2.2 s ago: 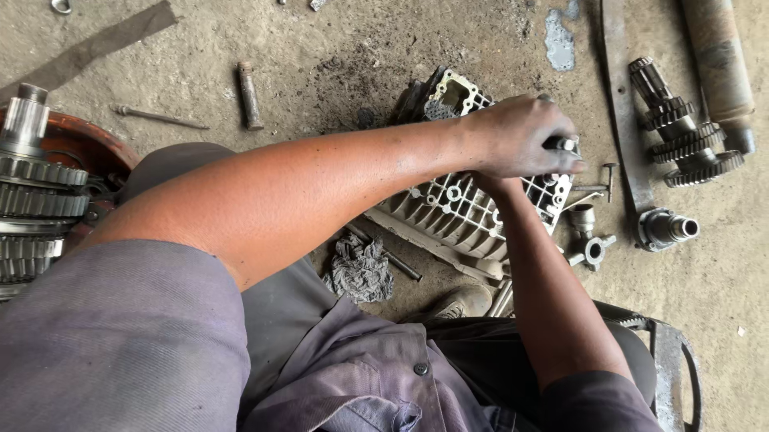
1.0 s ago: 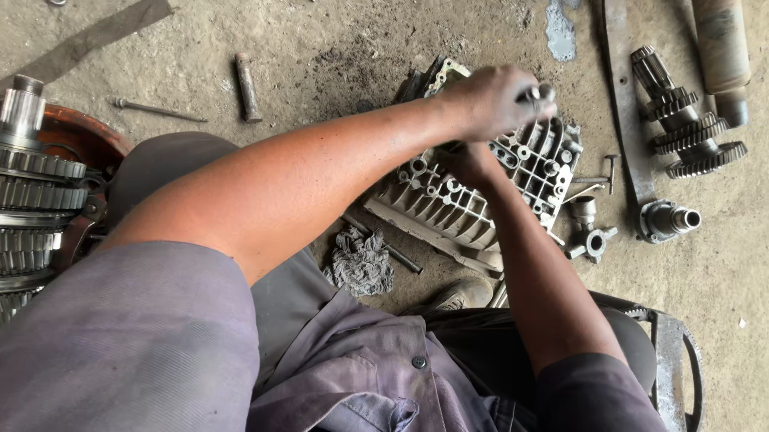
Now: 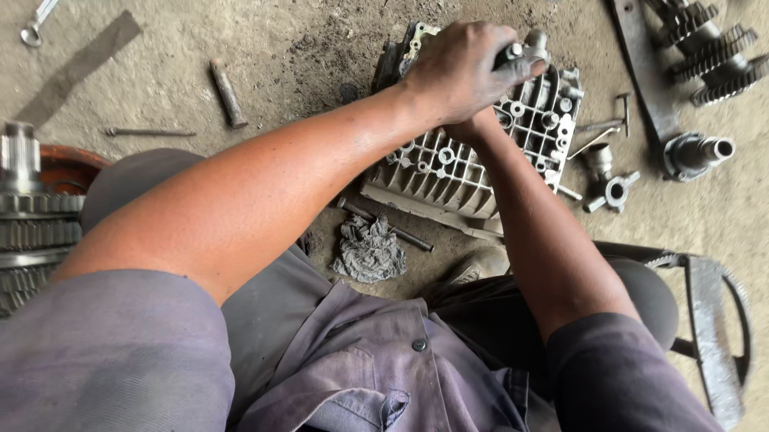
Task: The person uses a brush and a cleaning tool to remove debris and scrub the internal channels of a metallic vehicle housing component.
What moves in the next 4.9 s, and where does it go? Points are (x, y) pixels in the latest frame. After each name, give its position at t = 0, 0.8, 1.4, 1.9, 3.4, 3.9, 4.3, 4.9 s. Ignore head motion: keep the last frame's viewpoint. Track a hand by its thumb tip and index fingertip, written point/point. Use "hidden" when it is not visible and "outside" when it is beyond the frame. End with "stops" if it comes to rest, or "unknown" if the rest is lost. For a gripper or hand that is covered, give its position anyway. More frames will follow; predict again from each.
long thin metal cleaning rod: (509, 55) (499, 85) (514, 105) (510, 70) hidden hidden hidden hidden
left hand: (535, 63)/(496, 66) (537, 106)/(489, 95) (524, 112)/(503, 119) (528, 89)/(510, 98) (545, 94)/(528, 103) (546, 95)/(528, 103) (547, 113)/(519, 113) (556, 105)/(531, 109)
right hand: (426, 106)/(428, 98) (445, 103)/(444, 112) (440, 106)/(437, 104) (438, 118)/(440, 111) (441, 111)/(449, 107) (435, 115)/(444, 111) (433, 121)/(443, 117) (435, 110)/(446, 109)

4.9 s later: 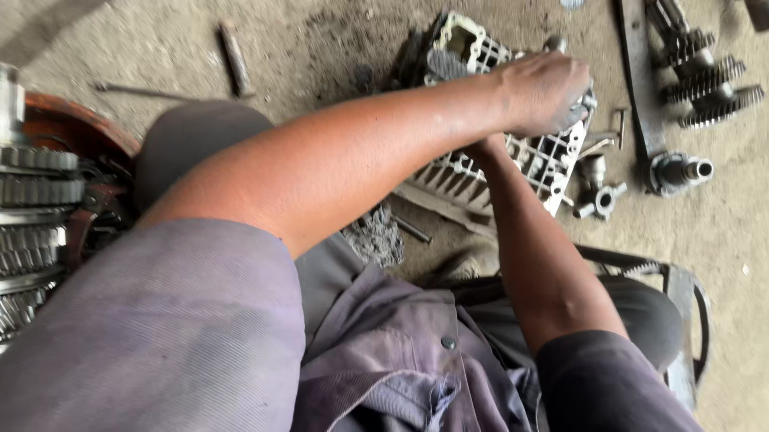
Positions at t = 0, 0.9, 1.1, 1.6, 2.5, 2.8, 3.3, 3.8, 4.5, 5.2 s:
long thin metal cleaning rod: hidden (569, 104) (571, 103) (574, 115) (554, 121) (552, 136) (467, 162) (461, 170) (466, 183) (483, 136)
left hand: (573, 117)/(549, 118) (561, 116)/(542, 115) (564, 109)/(545, 111) (556, 119)/(543, 124) (544, 128)/(532, 129) (540, 130)/(530, 134) (500, 216)/(491, 206) (481, 227)/(470, 218) (490, 197)/(486, 199) (526, 144)/(504, 148)
right hand: (447, 108)/(457, 108) (449, 112)/(460, 113) (442, 119)/(455, 117) (452, 96)/(462, 100) (458, 121)/(464, 120) (459, 113)/(465, 114) (461, 158)/(465, 160) (455, 161)/(458, 165) (440, 152)/(440, 159) (445, 126)/(442, 135)

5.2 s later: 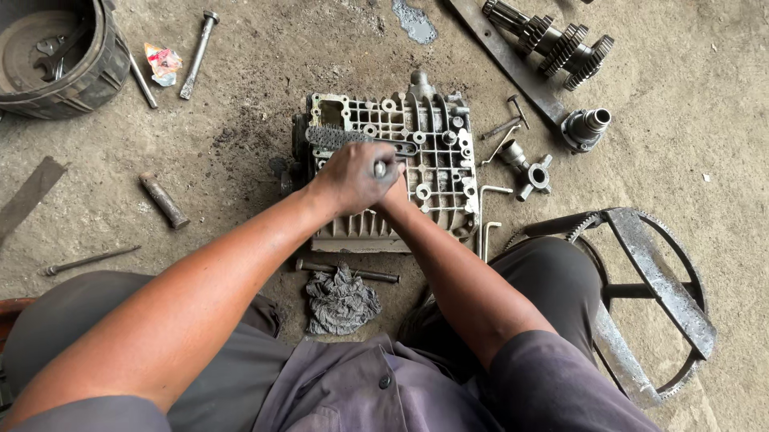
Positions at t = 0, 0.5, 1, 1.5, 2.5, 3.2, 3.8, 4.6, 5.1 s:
long thin metal cleaning rod: (379, 169) (384, 204) (396, 216) (389, 212) (375, 213) (359, 212) (378, 121) (357, 129) (355, 133)
left hand: (398, 168)/(383, 179) (390, 192)/(384, 204) (397, 205)/(390, 218) (395, 201)/(387, 210) (368, 271)/(377, 268) (380, 260)/(378, 262) (396, 118)/(385, 87) (351, 107)/(357, 115) (357, 118)/(346, 127)
right hand: (355, 170)/(357, 179) (357, 184)/(358, 192) (363, 191)/(367, 202) (356, 189)/(357, 196) (380, 189)/(381, 192) (366, 191)/(359, 182) (360, 124)/(364, 88) (345, 94)/(359, 95) (350, 99)/(361, 109)

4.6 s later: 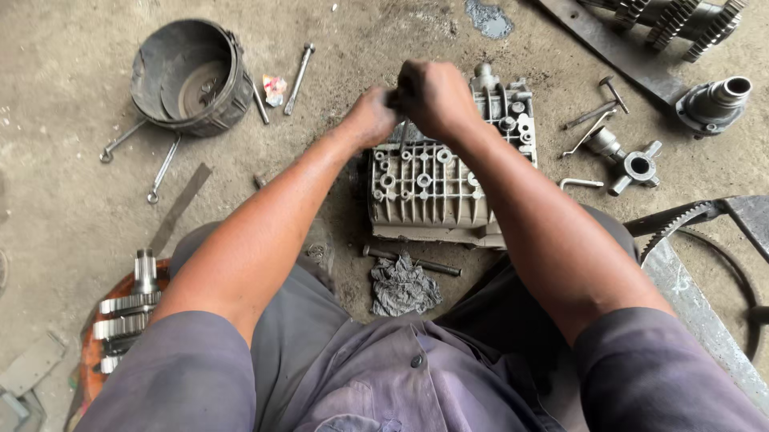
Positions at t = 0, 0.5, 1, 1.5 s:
long thin metal cleaning rod: (405, 126) (403, 130) (457, 142) (522, 112)
left hand: (401, 106)/(407, 113) (407, 116)/(397, 125) (364, 138)/(353, 128) (340, 154)/(328, 140)
right hand: (394, 93)/(407, 93) (397, 96)/(408, 106) (505, 117)/(497, 128) (552, 101)/(552, 104)

